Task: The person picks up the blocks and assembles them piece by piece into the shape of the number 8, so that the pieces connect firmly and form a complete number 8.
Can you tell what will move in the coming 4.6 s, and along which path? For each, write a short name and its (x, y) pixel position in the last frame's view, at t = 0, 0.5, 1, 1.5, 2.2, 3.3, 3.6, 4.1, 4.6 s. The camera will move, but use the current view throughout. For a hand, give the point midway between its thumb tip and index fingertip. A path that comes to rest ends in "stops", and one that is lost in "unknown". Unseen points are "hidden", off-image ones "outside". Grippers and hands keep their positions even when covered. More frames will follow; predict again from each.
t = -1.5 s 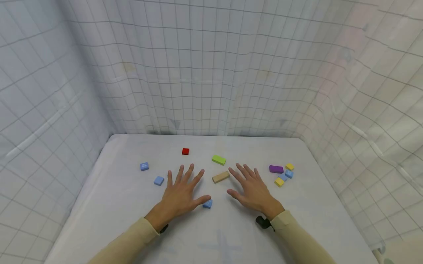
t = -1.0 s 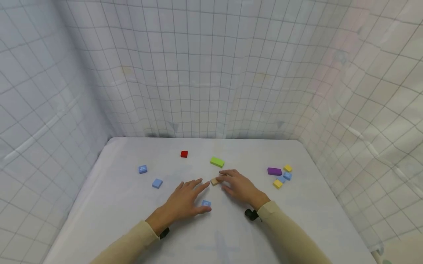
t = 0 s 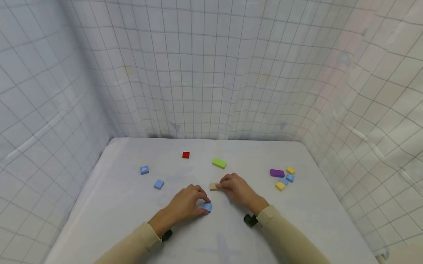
light blue square block with white print: (208, 208) (206, 201) (204, 195) (204, 189) (204, 184) stops
left hand: (202, 208) (200, 202) (199, 196) (198, 191) (199, 185) (200, 184) (200, 184) (199, 183) (193, 180)

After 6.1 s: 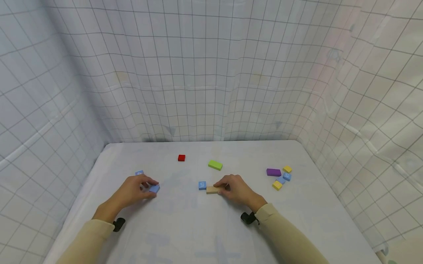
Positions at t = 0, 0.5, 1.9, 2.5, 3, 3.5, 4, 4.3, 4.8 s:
plain light blue square block: (154, 188) (154, 189) (165, 193) (172, 195) (180, 195) (188, 196) (195, 196) (198, 196) (200, 196)
left hand: (150, 191) (150, 191) (160, 194) (167, 196) (174, 197) (183, 197) (189, 198) (192, 198) (194, 198)

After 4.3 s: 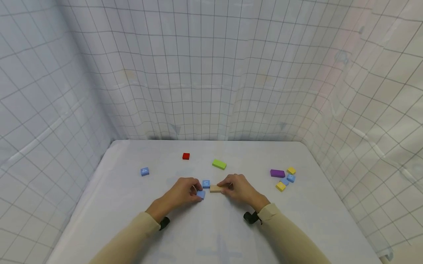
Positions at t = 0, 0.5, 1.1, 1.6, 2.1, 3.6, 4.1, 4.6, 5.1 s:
right hand: (213, 188) (213, 188) (214, 188) (214, 188) (214, 188) (216, 189) (228, 186) (250, 184) (269, 184)

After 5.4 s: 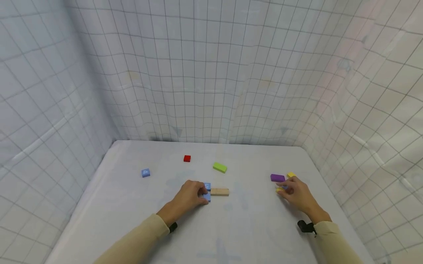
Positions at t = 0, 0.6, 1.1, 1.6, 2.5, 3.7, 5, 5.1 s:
yellow square block: (280, 190) (280, 191) (280, 192) (277, 193) (271, 193) (259, 192) (242, 189) (241, 188)
right hand: (271, 189) (271, 192) (270, 193) (268, 195) (262, 196) (250, 195) (234, 190) (232, 190)

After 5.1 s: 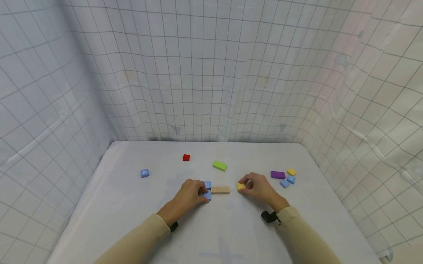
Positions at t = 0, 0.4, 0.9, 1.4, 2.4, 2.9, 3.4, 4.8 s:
yellow square block: (241, 186) (236, 186) (233, 185) stops
right hand: (233, 188) (229, 187) (225, 187) (225, 187) (225, 187) (227, 187) (239, 187) (274, 186)

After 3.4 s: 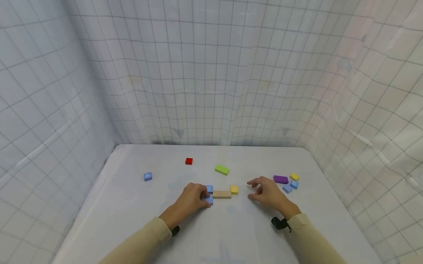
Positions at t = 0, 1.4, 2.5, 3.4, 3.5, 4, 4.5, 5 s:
plain light blue square block: (288, 188) (287, 188) (287, 188) (283, 190) (283, 190) (280, 190) (278, 191) (274, 193)
right hand: (242, 191) (277, 190) (278, 191) (274, 192) (274, 192) (272, 193) (269, 194) (267, 195)

